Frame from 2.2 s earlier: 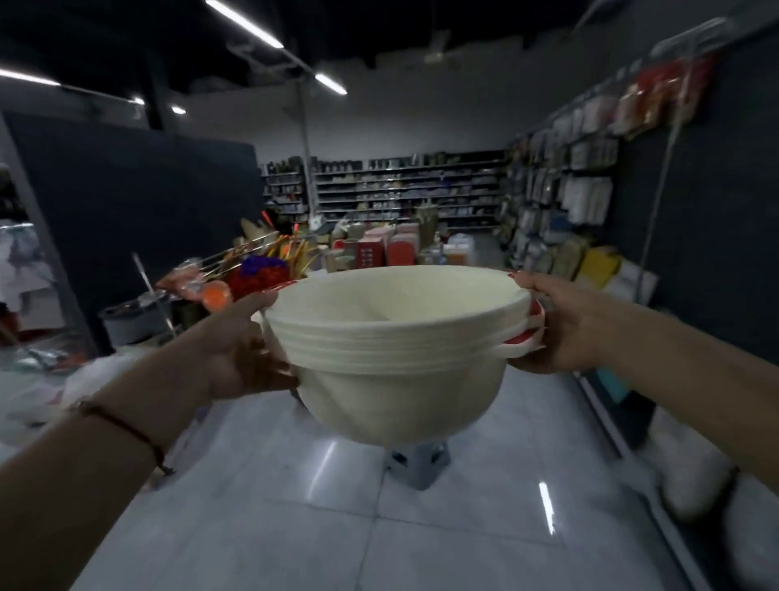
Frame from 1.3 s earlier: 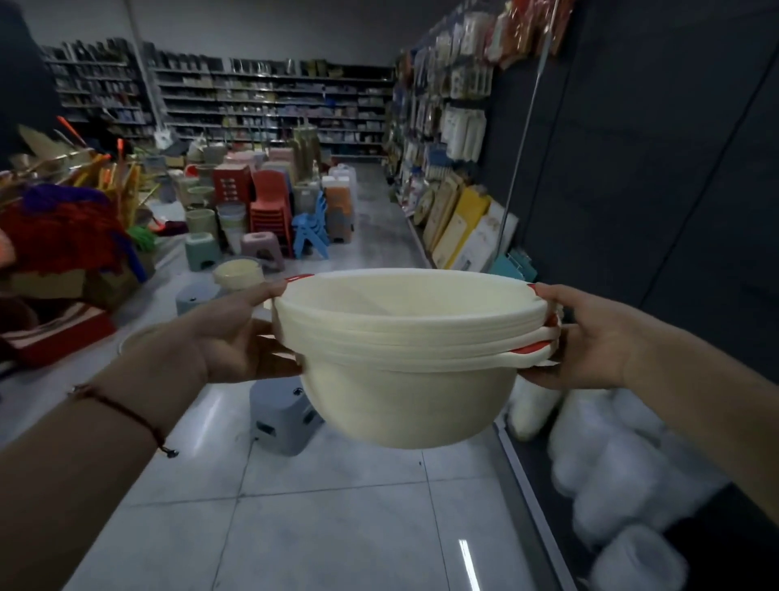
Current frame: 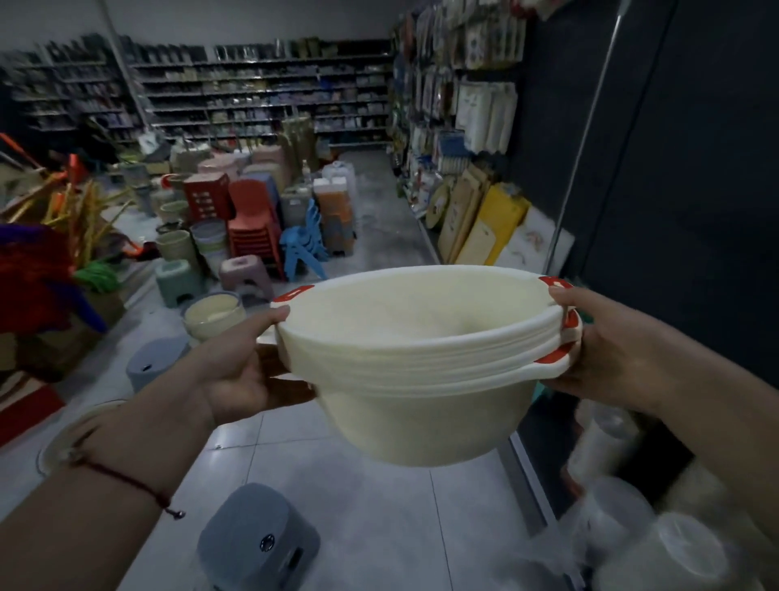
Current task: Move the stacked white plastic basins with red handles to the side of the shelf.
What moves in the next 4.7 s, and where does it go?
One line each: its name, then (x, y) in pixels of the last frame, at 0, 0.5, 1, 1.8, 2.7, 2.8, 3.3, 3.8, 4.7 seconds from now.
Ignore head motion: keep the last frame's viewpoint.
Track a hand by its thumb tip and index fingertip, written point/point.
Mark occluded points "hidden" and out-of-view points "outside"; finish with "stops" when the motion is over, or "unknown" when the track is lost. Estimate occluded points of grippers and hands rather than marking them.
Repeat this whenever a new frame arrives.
stack of white basins with red handles: (424, 358) (371, 262) (379, 215) (398, 165) (378, 153) (381, 152) (390, 148) (373, 143) (382, 132)
left hand: (300, 313)/(310, 345) (289, 244)/(296, 266) (327, 200)/(328, 211) (361, 151)/(358, 169) (350, 146)/(349, 159) (354, 145)/(354, 158) (367, 143)/(367, 152) (351, 140)/(352, 148) (364, 129)/(364, 136)
right hand: (544, 295)/(531, 317) (432, 218)/(433, 234) (428, 204)/(429, 222) (432, 145)/(434, 159) (401, 137)/(404, 149) (404, 137)/(407, 149) (409, 138)/(409, 146) (389, 130)/(390, 139) (396, 124)/(396, 130)

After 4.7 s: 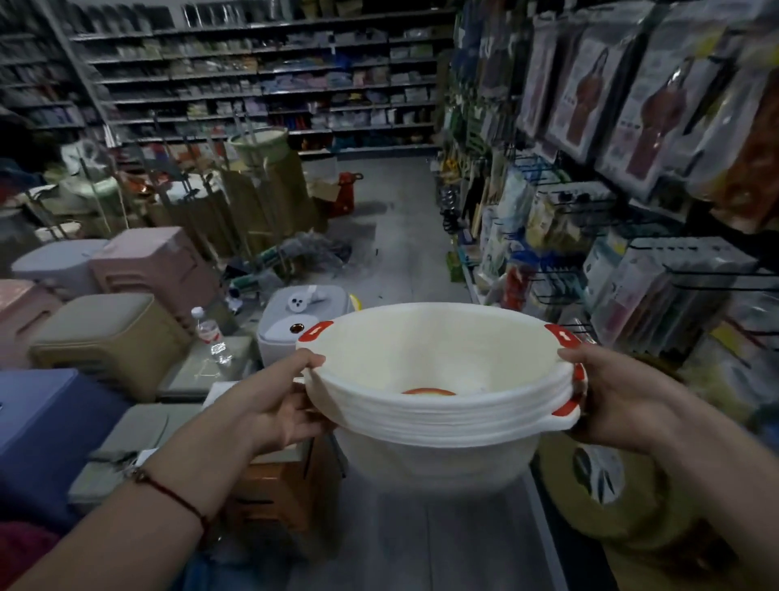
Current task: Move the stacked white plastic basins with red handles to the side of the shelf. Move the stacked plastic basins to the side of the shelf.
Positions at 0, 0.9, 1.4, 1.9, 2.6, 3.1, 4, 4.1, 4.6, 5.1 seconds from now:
stack of white basins with red handles: (438, 394) (400, 242) (420, 215) (395, 198) (335, 213) (320, 255) (326, 308) (326, 309) (315, 274) hidden
left hand: (330, 365)/(333, 384) (346, 245)/(351, 257) (379, 211)/(381, 221) (360, 203)/(357, 218) (317, 232)/(315, 234) (317, 268)/(319, 274) (338, 324)/(331, 336) (337, 326)/(331, 337) (299, 284)/(283, 294) (234, 195)/(214, 202)
right hand: (545, 361)/(530, 375) (440, 219)/(438, 228) (460, 197)/(458, 201) (420, 189)/(419, 199) (353, 202)/(358, 209) (334, 241)/(334, 245) (333, 290)/(322, 287) (334, 290)/(323, 288) (300, 263)/(287, 263) (240, 180)/(228, 189)

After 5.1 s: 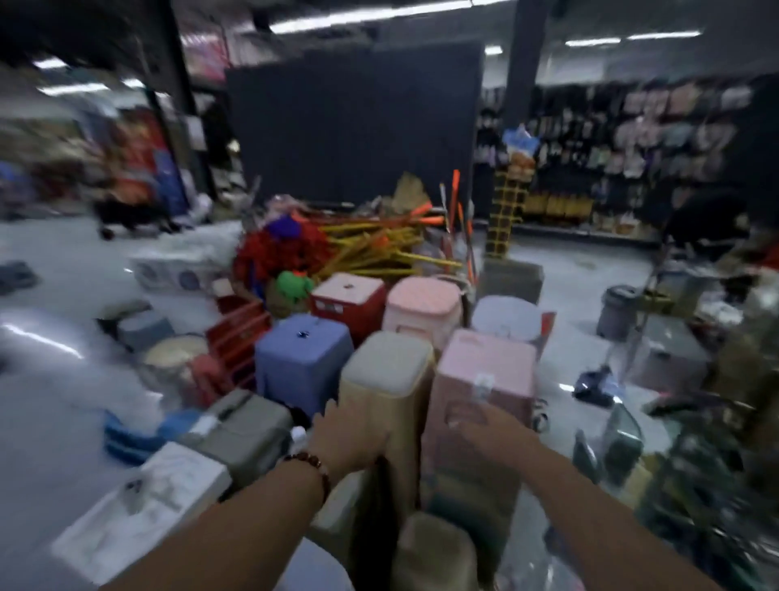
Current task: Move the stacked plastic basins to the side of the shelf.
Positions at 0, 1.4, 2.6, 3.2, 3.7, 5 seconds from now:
left hand: (387, 427)/(368, 396) outside outside outside outside (99, 288)/(108, 285)
right hand: (440, 432)/(460, 421) outside outside outside outside/(34, 329) (124, 295)/(140, 302)

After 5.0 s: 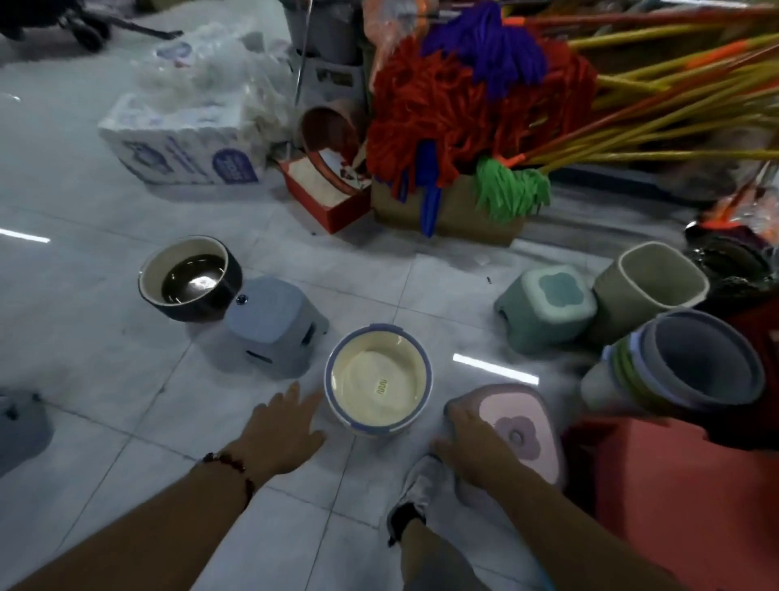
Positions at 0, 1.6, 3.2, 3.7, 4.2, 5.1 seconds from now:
stack of cream basins with blue rim: (379, 380) (387, 362) hidden hidden hidden hidden
left hand: (328, 426)/(319, 384) (337, 333)/(347, 344) unknown
right hand: (429, 440)/(445, 422) (431, 357)/(425, 364) unknown

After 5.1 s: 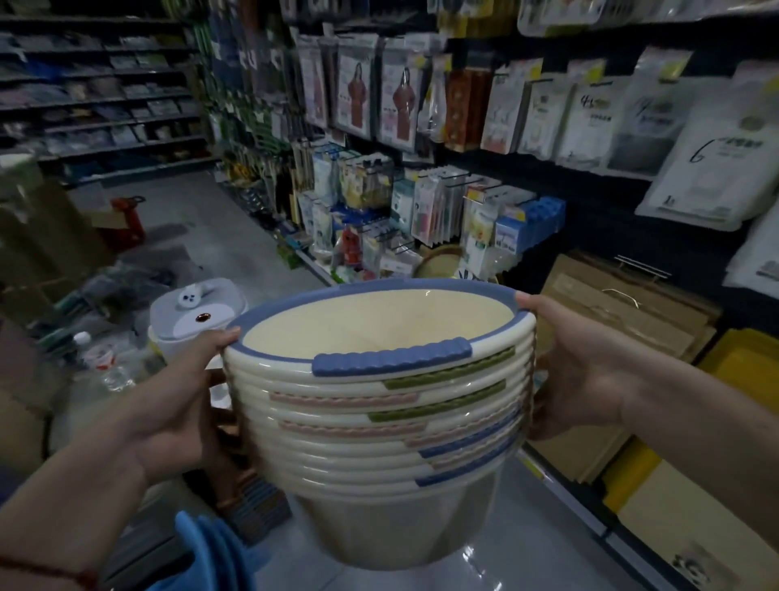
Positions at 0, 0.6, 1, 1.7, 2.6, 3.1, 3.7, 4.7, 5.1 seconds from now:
stack of cream basins with blue rim: (383, 408) (412, 295) (357, 269) (330, 216) (273, 195) (250, 189) (223, 180) (169, 224) (155, 245)
left hand: (257, 339)/(268, 369) (304, 249)/(317, 285) (276, 235)/(285, 265) (275, 199)/(282, 219) (226, 186)/(232, 214) (205, 186)/(212, 203) (190, 193)/(205, 203) (153, 245)/(163, 246) (149, 264)/(156, 261)
right hand: (505, 293)/(492, 363) (462, 199)/(458, 242) (384, 197)/(393, 230) (353, 173)/(356, 188) (281, 164)/(288, 172) (258, 163)/(264, 175) (217, 165)/(227, 182) (156, 213)/(171, 224) (145, 240)/(157, 250)

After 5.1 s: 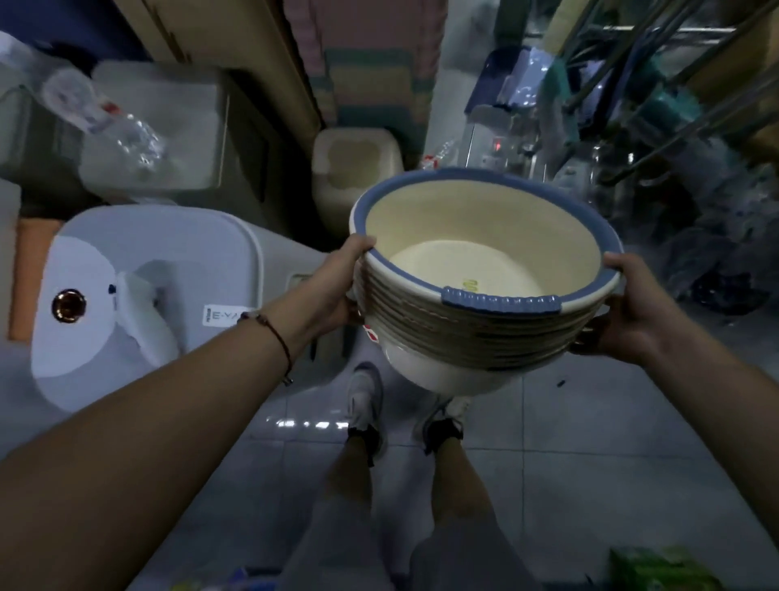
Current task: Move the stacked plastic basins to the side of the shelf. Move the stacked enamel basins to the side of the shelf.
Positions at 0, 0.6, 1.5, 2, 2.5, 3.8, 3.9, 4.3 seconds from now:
stack of cream basins with blue rim: (482, 278) (447, 260) (441, 280) (468, 355) (468, 355) hidden hidden hidden
left hand: (375, 241)/(383, 261) (372, 264)/(376, 268) (376, 310)/(369, 304) (348, 144)/(310, 73) unknown
right hand: (591, 259)/(565, 287) (524, 275)/(510, 275) (501, 319)/(506, 322) (552, 136)/(589, 102) unknown

